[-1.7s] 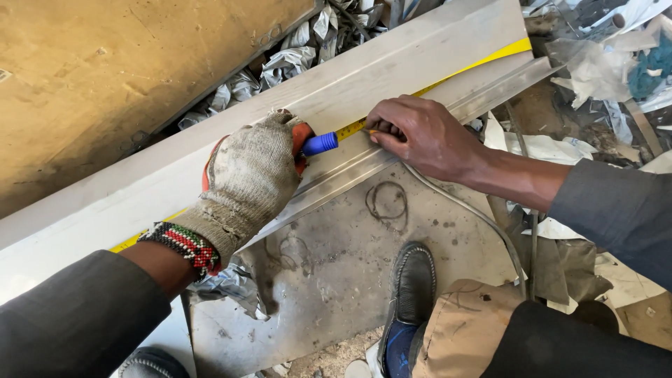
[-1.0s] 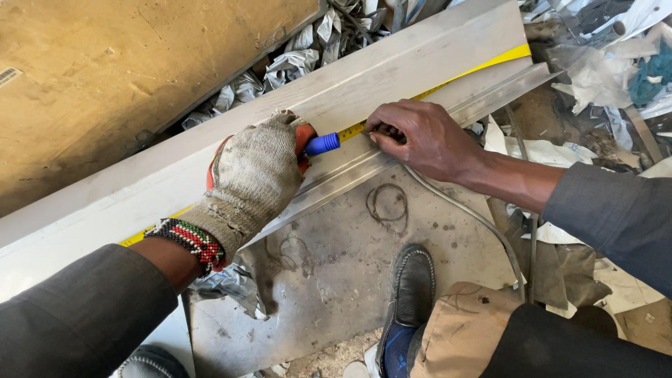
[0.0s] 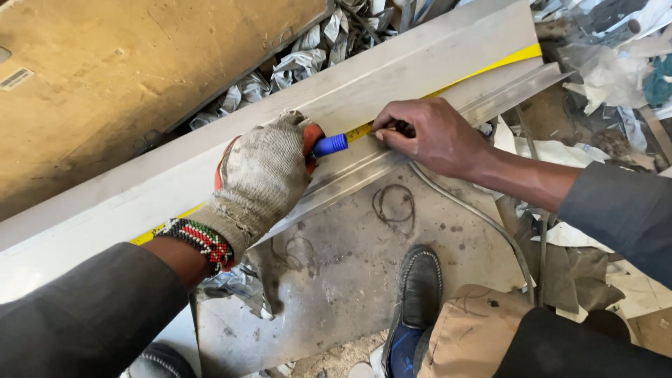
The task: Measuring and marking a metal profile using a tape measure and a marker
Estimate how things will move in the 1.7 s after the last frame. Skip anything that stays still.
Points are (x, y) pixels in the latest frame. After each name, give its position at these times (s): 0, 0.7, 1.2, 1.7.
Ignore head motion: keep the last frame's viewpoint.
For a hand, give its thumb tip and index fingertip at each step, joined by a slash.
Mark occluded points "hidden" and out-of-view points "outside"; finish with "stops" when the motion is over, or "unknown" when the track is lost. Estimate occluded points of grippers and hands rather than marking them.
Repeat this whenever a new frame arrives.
short yellow pencil: (382, 129) (384, 131) (403, 123) hidden
left hand: (318, 165)/(303, 131) (321, 159)/(307, 129) (319, 160)/(310, 138) (314, 160)/(313, 153)
right hand: (384, 138)/(379, 135) (381, 137)/(379, 133) (389, 127)/(390, 132) (425, 83)/(413, 81)

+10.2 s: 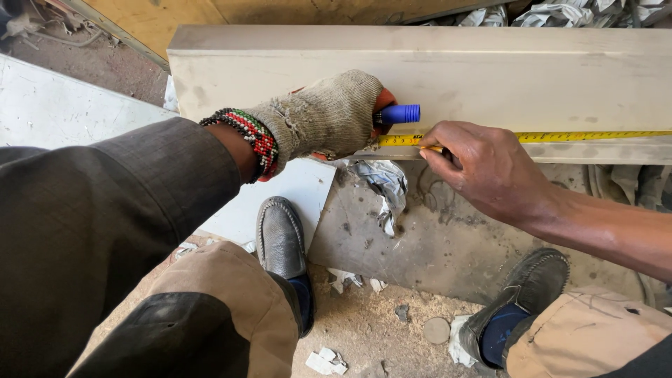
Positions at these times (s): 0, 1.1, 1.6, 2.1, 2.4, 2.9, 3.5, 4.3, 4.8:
blue marker: (397, 114) (399, 116) (398, 115) (424, 112) (492, 115) (566, 121) (623, 117) (657, 122) (660, 119)
short yellow pencil: (432, 148) (436, 147) (449, 145) (648, 127) outside outside outside outside outside
yellow tape measure: (407, 140) (407, 141) (413, 141) (503, 135) (566, 134) (605, 144) (642, 138) (657, 138) (657, 137)
left hand: (377, 130)/(385, 128) (379, 131)/(386, 129) (378, 134)/(384, 130) (413, 129)/(407, 132) (483, 128)/(478, 128) (543, 135)/(553, 130) (594, 131)/(595, 132) (622, 134)/(628, 135) (627, 129)/(628, 135)
right hand: (425, 155)/(425, 146) (424, 151)/(427, 150) (439, 150)/(437, 151) (601, 122)/(592, 121) (663, 128)/(640, 125) (664, 148)/(653, 131) outside outside outside

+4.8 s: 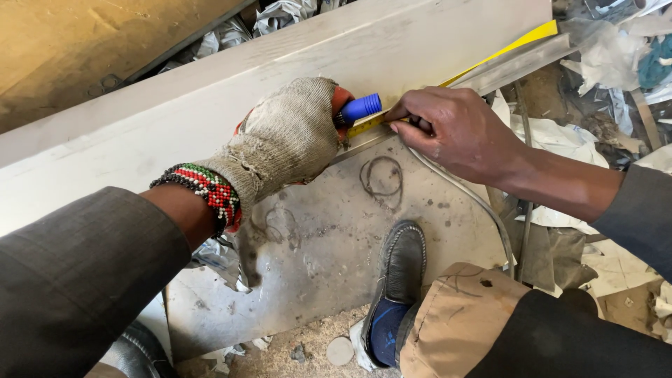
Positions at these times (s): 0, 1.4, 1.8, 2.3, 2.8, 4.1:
blue marker: (359, 108) (359, 108) (360, 109) (360, 107) (353, 110) (301, 126)
short yellow pencil: (399, 121) hidden hidden (419, 107) outside hidden
yellow tape measure: (368, 125) (368, 126) (367, 126) (376, 122) (451, 83) (422, 85)
left hand: (336, 131)/(349, 130) (333, 132)/(348, 130) (330, 134)/(348, 135) (328, 134)/(358, 129) (349, 138)/(345, 132) (325, 141)/(323, 120)
right hand: (395, 127)/(401, 124) (394, 127)/(399, 121) (394, 128)/(402, 123) (410, 110)/(409, 109) outside (533, 43)/(528, 45)

